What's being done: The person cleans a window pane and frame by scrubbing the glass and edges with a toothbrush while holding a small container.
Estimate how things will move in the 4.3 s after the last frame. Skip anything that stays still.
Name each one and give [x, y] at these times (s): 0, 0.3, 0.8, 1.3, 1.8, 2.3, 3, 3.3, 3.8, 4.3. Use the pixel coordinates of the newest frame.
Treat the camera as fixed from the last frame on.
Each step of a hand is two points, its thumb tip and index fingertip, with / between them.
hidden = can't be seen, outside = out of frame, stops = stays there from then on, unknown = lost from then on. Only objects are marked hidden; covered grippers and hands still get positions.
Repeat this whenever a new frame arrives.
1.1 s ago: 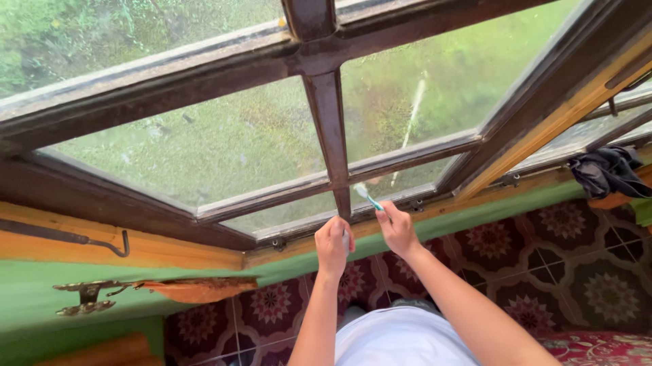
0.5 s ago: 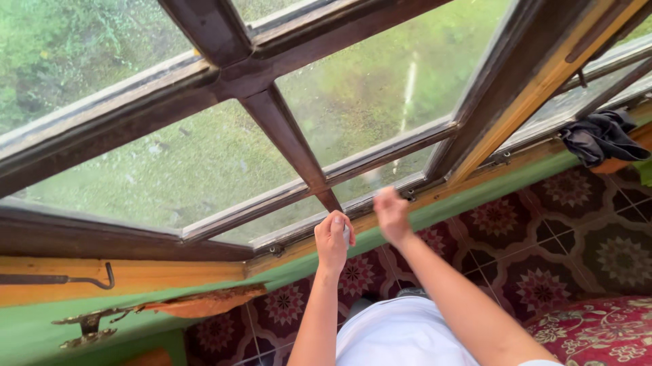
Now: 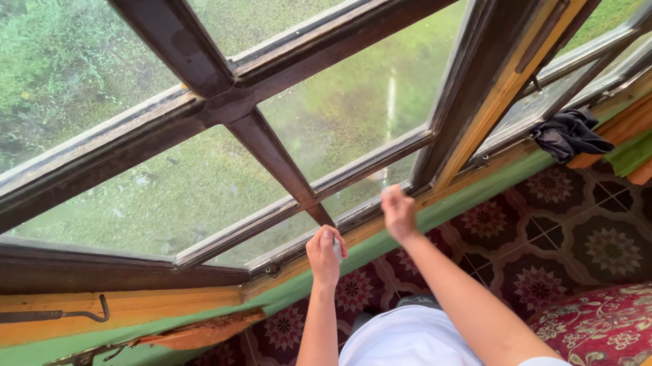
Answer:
teal and white toothbrush: [386, 187] [356, 200] [399, 188] [419, 181] [422, 176] [398, 196] [391, 174] [368, 170] [383, 183] [366, 195]
small white container: [336, 247] [336, 249] [344, 247] [366, 240] [389, 232] [392, 243] [400, 249] [387, 236] [378, 222] [364, 239]
left hand: [326, 228]/[340, 240] [324, 229]/[338, 240] [332, 228]/[347, 238] [353, 219]/[368, 229] [374, 213]/[388, 222] [374, 224]/[388, 231] [380, 237]/[395, 240] [368, 225]/[385, 234] [362, 202]/[378, 214] [346, 220]/[362, 229]
right hand: [384, 194]/[385, 199] [361, 207]/[362, 207] [398, 197]/[394, 208] [417, 189]/[411, 202] [421, 185]/[416, 196] [409, 200]/[414, 204] [408, 174]/[414, 172] [391, 173]/[395, 170] [399, 185]/[405, 182] [378, 192]/[386, 194]

